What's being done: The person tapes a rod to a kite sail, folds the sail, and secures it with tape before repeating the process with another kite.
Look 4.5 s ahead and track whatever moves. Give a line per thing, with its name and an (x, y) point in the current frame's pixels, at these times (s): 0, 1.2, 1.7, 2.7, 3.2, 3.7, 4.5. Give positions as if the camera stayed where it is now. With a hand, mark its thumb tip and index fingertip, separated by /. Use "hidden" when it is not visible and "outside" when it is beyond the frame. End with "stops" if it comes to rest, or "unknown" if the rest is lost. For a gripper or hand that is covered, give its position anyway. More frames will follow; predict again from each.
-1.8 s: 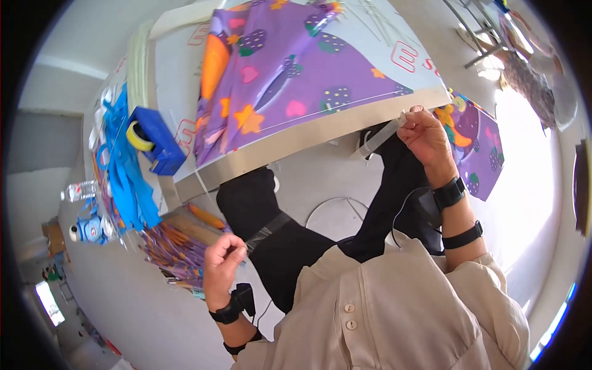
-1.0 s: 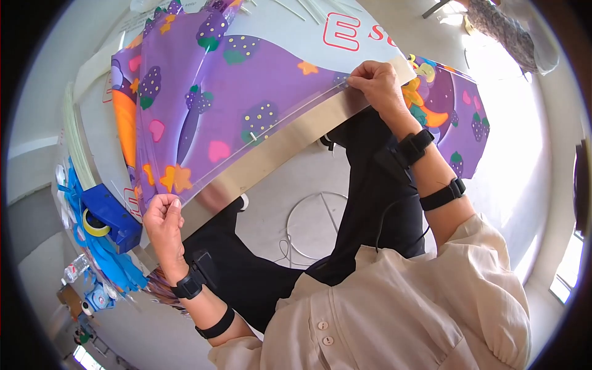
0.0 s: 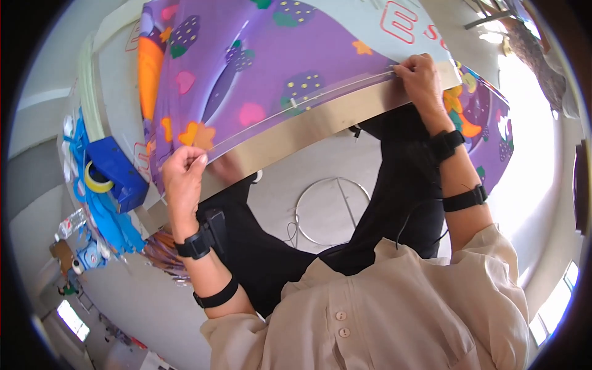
left hand: (202, 155)/(202, 156) (208, 148)/(203, 152) (209, 149)/(205, 152) (198, 161)/(193, 162) (209, 163)/(198, 146) (270, 164)/(237, 135) (203, 159)/(197, 158)
right hand: (396, 66)/(403, 71) (396, 63)/(404, 67) (396, 64)/(403, 68) (402, 65)/(405, 61) (313, 130)/(308, 92) (304, 149)/(303, 98) (210, 149)/(211, 148)

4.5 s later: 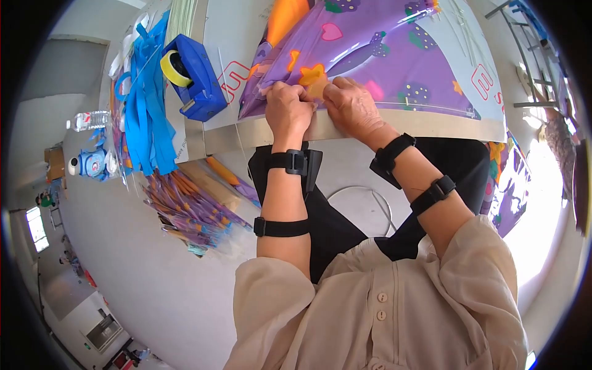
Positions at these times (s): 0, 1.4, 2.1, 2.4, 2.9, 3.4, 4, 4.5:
left hand: (310, 105)/(306, 102) (312, 137)/(306, 103) (305, 97)/(303, 97) (312, 96)/(306, 93) (320, 96)/(309, 91) (319, 96)/(322, 91) (333, 134)/(325, 91) (256, 91)/(255, 91)
right hand: (331, 98)/(332, 98) (325, 98)/(329, 93) (330, 131)/(321, 110) (307, 157)/(300, 122) (296, 161)/(297, 120) (301, 162)/(299, 123) (443, 139)/(463, 107) (443, 129)/(452, 98)

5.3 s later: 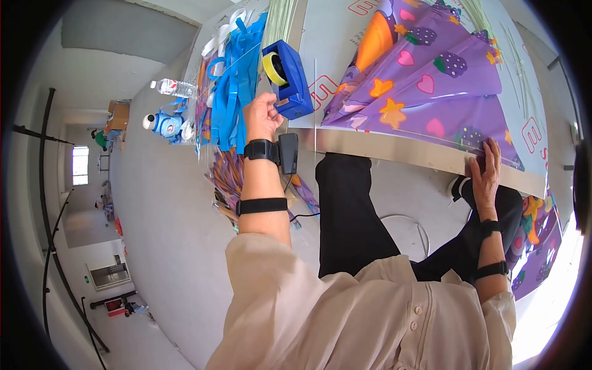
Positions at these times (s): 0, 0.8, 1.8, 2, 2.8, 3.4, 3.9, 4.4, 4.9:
short piece of clear tape: hidden (275, 99) (344, 112) (430, 116) (452, 126) (454, 129) (446, 130) (443, 136) (472, 147)
left hand: (274, 94)/(270, 98) (273, 98)/(263, 94) (353, 121)/(335, 109) (436, 128)/(421, 107) (460, 137)/(446, 114) (457, 136)/(446, 112) (451, 141)/(438, 114) (441, 149)/(441, 127) (466, 153)/(471, 145)
right hand: (475, 159)/(486, 143) (474, 159)/(486, 142) (475, 164)/(486, 144) (479, 167)/(488, 147) (475, 169)/(478, 148) (473, 168)/(478, 147) (469, 167)/(476, 142) (454, 177)/(461, 136) (479, 146)/(475, 146)

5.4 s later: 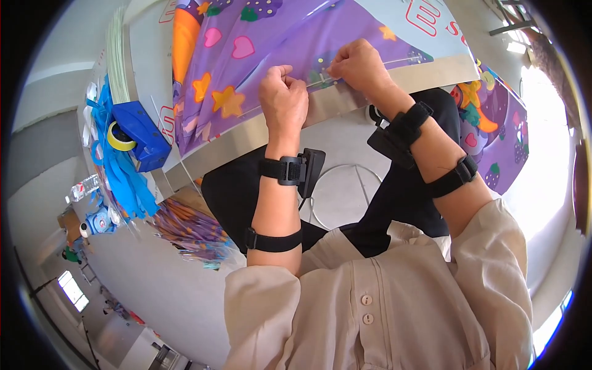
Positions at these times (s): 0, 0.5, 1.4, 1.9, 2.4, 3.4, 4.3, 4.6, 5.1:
purple printed kite sail: (270, 48) (270, 48) (270, 48) (270, 48) (266, 43) (244, 20) (269, 34) (269, 33) (273, 36)
left hand: (296, 82)/(289, 70) (296, 84)/(290, 73) (324, 67)/(295, 64) (298, 63)/(279, 64) (270, 119)/(250, 97) (238, 64)/(231, 65) (249, 64)/(227, 50) (268, 74)/(263, 62) (303, 96)/(305, 72)
right hand: (333, 67)/(340, 67) (334, 65)/(341, 66) (330, 78)/(348, 66) (351, 76)/(355, 60) (416, 49)/(420, 45) (416, 24)/(416, 30) (379, 57)/(360, 67) stops

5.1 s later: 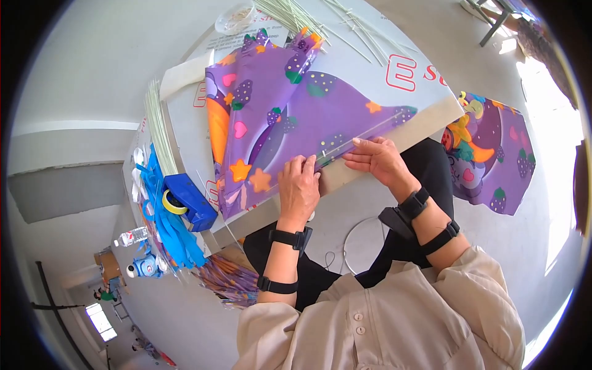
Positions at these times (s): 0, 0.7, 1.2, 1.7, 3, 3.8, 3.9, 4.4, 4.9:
purple printed kite sail: (287, 122) (285, 125) (287, 120) (285, 122) (284, 124) (279, 121) (283, 118) (275, 127) (265, 131)
left hand: (312, 175)/(310, 157) (245, 144)/(220, 135) (246, 148)/(237, 145) (282, 178)/(271, 169) (252, 165)/(231, 148) (241, 163)/(236, 149) (240, 162)/(235, 152) (238, 165)/(231, 157) (230, 188)/(203, 178)
right hand: (359, 135)/(353, 144) (360, 134)/(353, 145) (361, 135)/(353, 146) (360, 142)/(353, 145) (303, 170)/(295, 145) (318, 169)/(301, 133) (298, 154)/(280, 121) (254, 128)/(237, 123) (246, 125)/(244, 125)

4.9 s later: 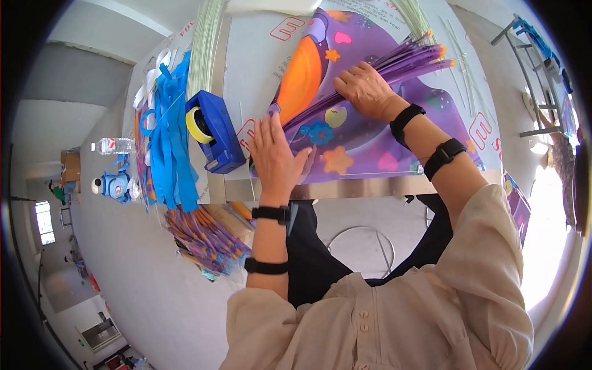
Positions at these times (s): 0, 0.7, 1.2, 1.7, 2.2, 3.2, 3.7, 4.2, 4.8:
purple printed kite sail: (361, 106) (358, 103) (470, 50) (520, 254) (479, 369) hidden hidden (401, 138) (395, 125)
left hand: (296, 143)/(275, 115) (271, 30)/(269, 26) unknown
right hand: (349, 89)/(347, 88) (342, 189)/(347, 147) (515, 157)/(527, 147) unknown

